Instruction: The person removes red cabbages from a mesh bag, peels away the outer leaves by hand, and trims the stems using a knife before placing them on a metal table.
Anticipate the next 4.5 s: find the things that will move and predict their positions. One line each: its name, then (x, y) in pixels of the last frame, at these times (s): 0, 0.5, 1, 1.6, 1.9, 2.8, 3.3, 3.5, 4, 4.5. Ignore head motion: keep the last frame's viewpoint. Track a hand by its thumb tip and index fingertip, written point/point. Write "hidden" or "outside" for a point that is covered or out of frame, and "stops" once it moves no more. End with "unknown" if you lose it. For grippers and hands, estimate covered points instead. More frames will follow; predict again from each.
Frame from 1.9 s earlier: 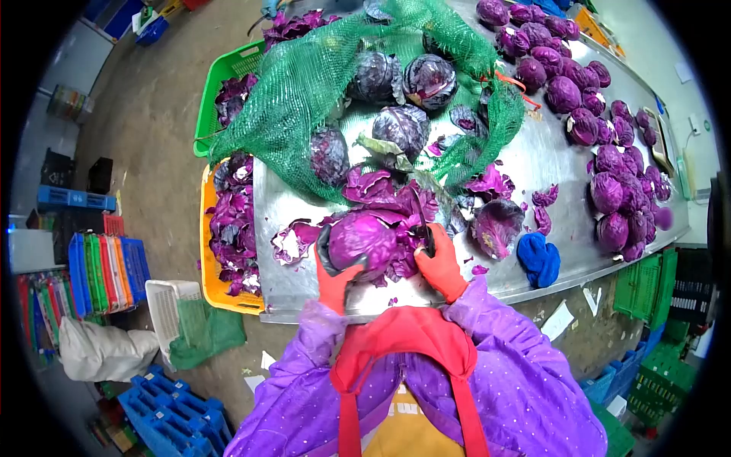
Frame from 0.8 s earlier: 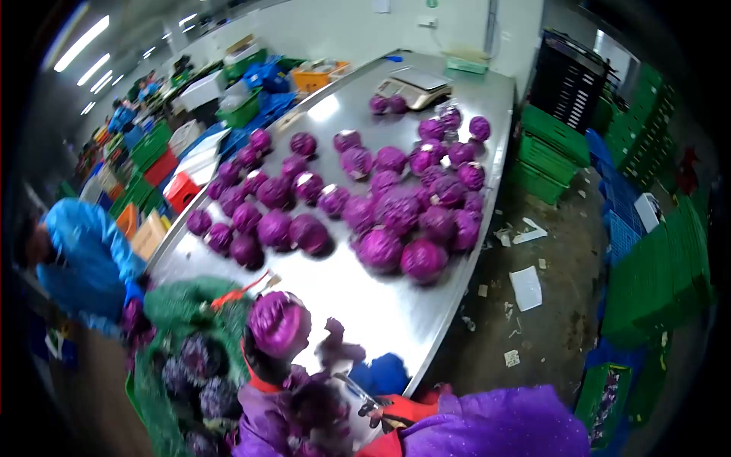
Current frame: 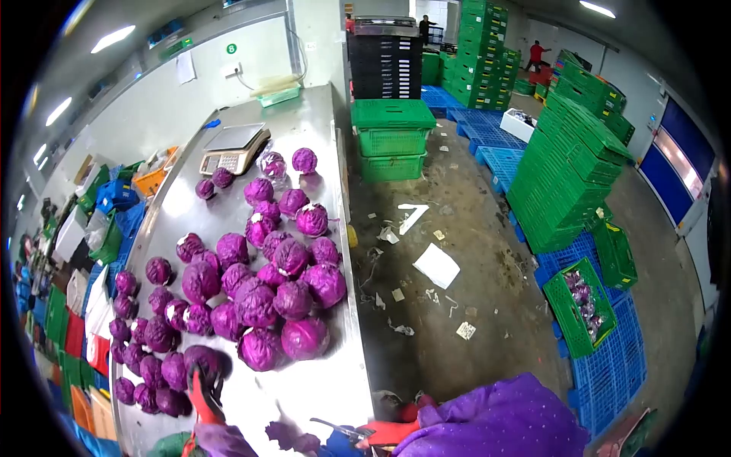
knife: (343, 430) outside outside outside outside outside outside outside outside outside
peeled red cabbage: (203, 366) (180, 368) stops
green mesh bag: (174, 446) (174, 446) (174, 446) outside outside stops
left hand: (193, 373)/(192, 364) outside unknown
right hand: (355, 446)/(357, 444) outside outside outside outside outside outside outside outside outside

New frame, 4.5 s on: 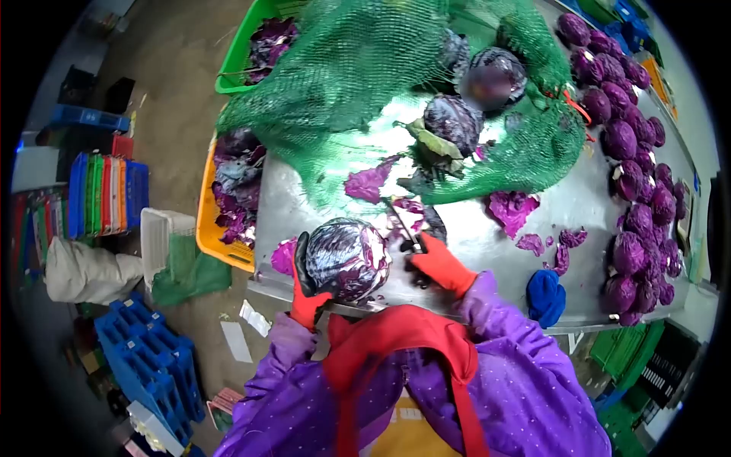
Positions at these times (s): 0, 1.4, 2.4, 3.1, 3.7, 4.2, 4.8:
knife: (408, 232) (416, 224) (414, 231) (363, 211) (380, 205) (361, 183) (398, 209)
large red cabbage: (347, 259) (348, 247) (326, 251) (336, 232) (338, 221) (343, 214) (337, 218)
large dark outer cabbage leaf: hidden (335, 228) (335, 228) (335, 228) (397, 200) (433, 292) (433, 292)
left hand: (338, 289)/(302, 238) (347, 263)/(307, 231) (314, 266)/(283, 241) (343, 246)/(308, 208) (350, 246)/(300, 204) (356, 239)/(310, 196) (359, 247)/(295, 212)
right hand: (412, 258)/(408, 248) (408, 237)/(419, 210) (420, 248)/(425, 224) (363, 220)/(360, 194) (381, 224)/(385, 191) (375, 198)/(375, 176) (407, 236)/(409, 222)

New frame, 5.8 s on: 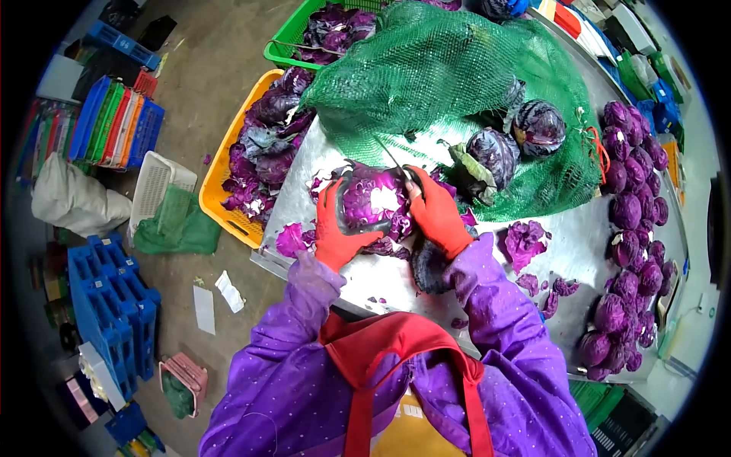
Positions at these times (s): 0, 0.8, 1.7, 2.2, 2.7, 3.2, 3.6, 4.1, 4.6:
knife: (400, 167) (413, 214) (423, 160) (441, 201) (384, 193) (392, 194) (376, 170) (396, 176) (405, 164)
large red cabbage: (372, 201) (379, 209) (364, 210) (360, 218) (361, 217) (359, 211) (350, 200) (353, 215) (352, 218)
left hand: (375, 232)/(343, 179) (385, 233)/(350, 178) (350, 229)/(341, 174) (366, 245)/(325, 186) (376, 253)/(327, 196) (372, 244)/(331, 190) (361, 213)/(328, 170) (356, 225)/(325, 178) (358, 235)/(319, 193)
right hand: (410, 188)/(410, 169) (417, 227)/(424, 194) (427, 172)/(427, 164) (444, 218)/(451, 204) (378, 232)/(379, 186) (390, 220)/(390, 184) (377, 183)/(380, 161) (387, 199)/(390, 178) (397, 180)/(409, 177)

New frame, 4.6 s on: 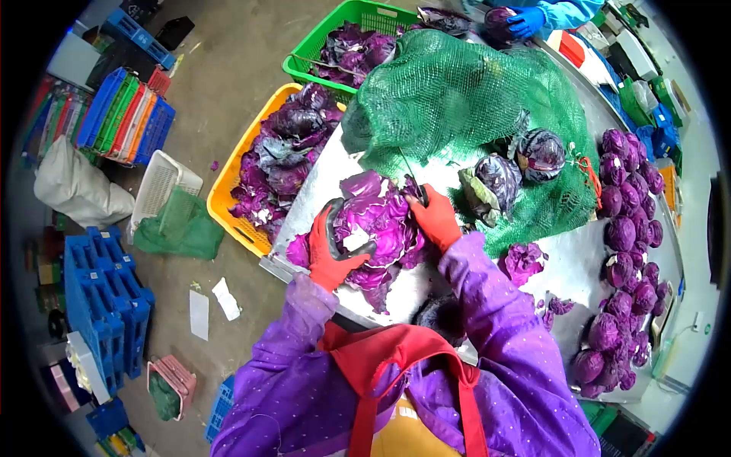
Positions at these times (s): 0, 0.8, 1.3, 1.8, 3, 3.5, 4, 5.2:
knife: (416, 184) (398, 238) (415, 197) (437, 241) (452, 238) (483, 239) (420, 247) (401, 236)
large red cabbage: (365, 231) (364, 246) (357, 248) (391, 250) (387, 253) (372, 263) (374, 279) (320, 257)
left hand: (369, 248)/(336, 205) (345, 225)/(338, 213) (335, 234)/(332, 220) (363, 241)/(357, 228) (354, 250)/(351, 236) (344, 242)/(363, 233) (349, 259)/(338, 230) (321, 263)/(301, 223)
right hand: (408, 199)/(418, 197) (379, 255)/(393, 222) (405, 213)/(408, 210) (414, 266)/(434, 238) (437, 255)/(440, 245) (463, 262)/(474, 239) (409, 268)/(407, 259) (393, 259)/(396, 240)

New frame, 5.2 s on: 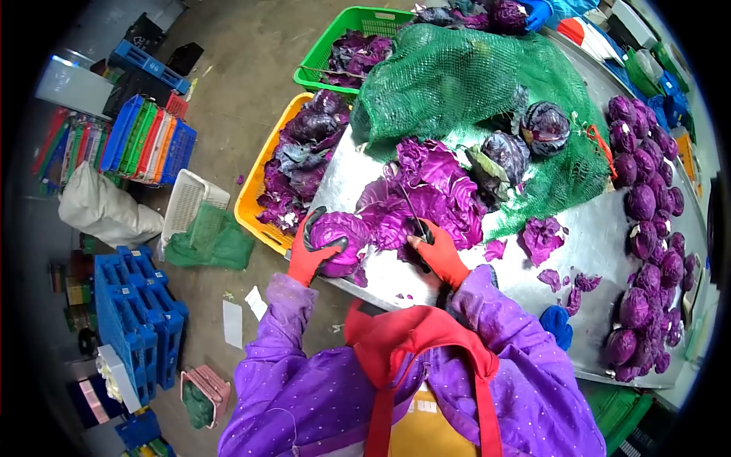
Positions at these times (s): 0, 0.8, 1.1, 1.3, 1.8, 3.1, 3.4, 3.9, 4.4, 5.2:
knife: (416, 218) (473, 192) (432, 211) (432, 215) (459, 198) (642, 373) (610, 377) (605, 374) (595, 334) (524, 288)
large red cabbage: (339, 243) (376, 229) (383, 222) (389, 223) (390, 218) (598, 281) (660, 290) (661, 310) (655, 283) (655, 283)
pile of purple cabbage leaves: (425, 197) (425, 197) (425, 197) (425, 197) (425, 197) (425, 197) (425, 197) (425, 197) (425, 197) (351, 138)
left hand: (341, 248)/(320, 213) (359, 226)/(352, 208) (380, 230)/(354, 208) (399, 235)/(359, 208) (395, 223)/(364, 199) (639, 274)/(639, 283) (684, 293)/(681, 284) (680, 304)/(677, 298) (566, 282)/(572, 259) (325, 156)/(304, 140)
right hand: (410, 240)/(411, 223) (446, 218)/(447, 211) (408, 237)/(423, 211) (420, 234)/(430, 212) (446, 215)/(444, 211) (639, 367)/(638, 362) (608, 375)/(606, 370) (603, 373)/(602, 367) (588, 339)/(590, 323) (511, 299)/(508, 283)

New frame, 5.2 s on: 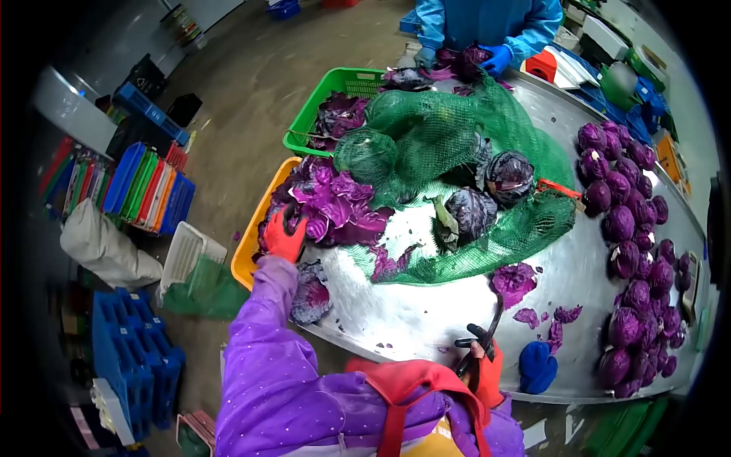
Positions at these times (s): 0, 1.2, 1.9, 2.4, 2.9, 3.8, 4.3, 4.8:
knife: (489, 331) (463, 323) (468, 317) (462, 309) (445, 292) (416, 298) (397, 309) (400, 292)
small dark red cabbage: (365, 157) (371, 176) (405, 241) (399, 303) (405, 302) (374, 300) (372, 298) (368, 294)
green mesh bag: (451, 171) (427, 166) (425, 180) stops
pile of purple cabbage leaves: (329, 206) (287, 221) stops
left hand: (306, 223)/(288, 208) (375, 177)/(368, 155) (382, 196)/(375, 171) (372, 327)/(361, 286) (408, 320)/(395, 270) (374, 333)/(349, 281) (377, 311)/(346, 276) (367, 302)/(348, 265)
right hand: (476, 342)/(474, 328) (453, 338)/(448, 328) (461, 328)/(454, 320) (451, 322)/(448, 312) (433, 324)/(433, 303) (415, 315)/(415, 308) (401, 329)/(407, 317) (398, 312)/(407, 302)

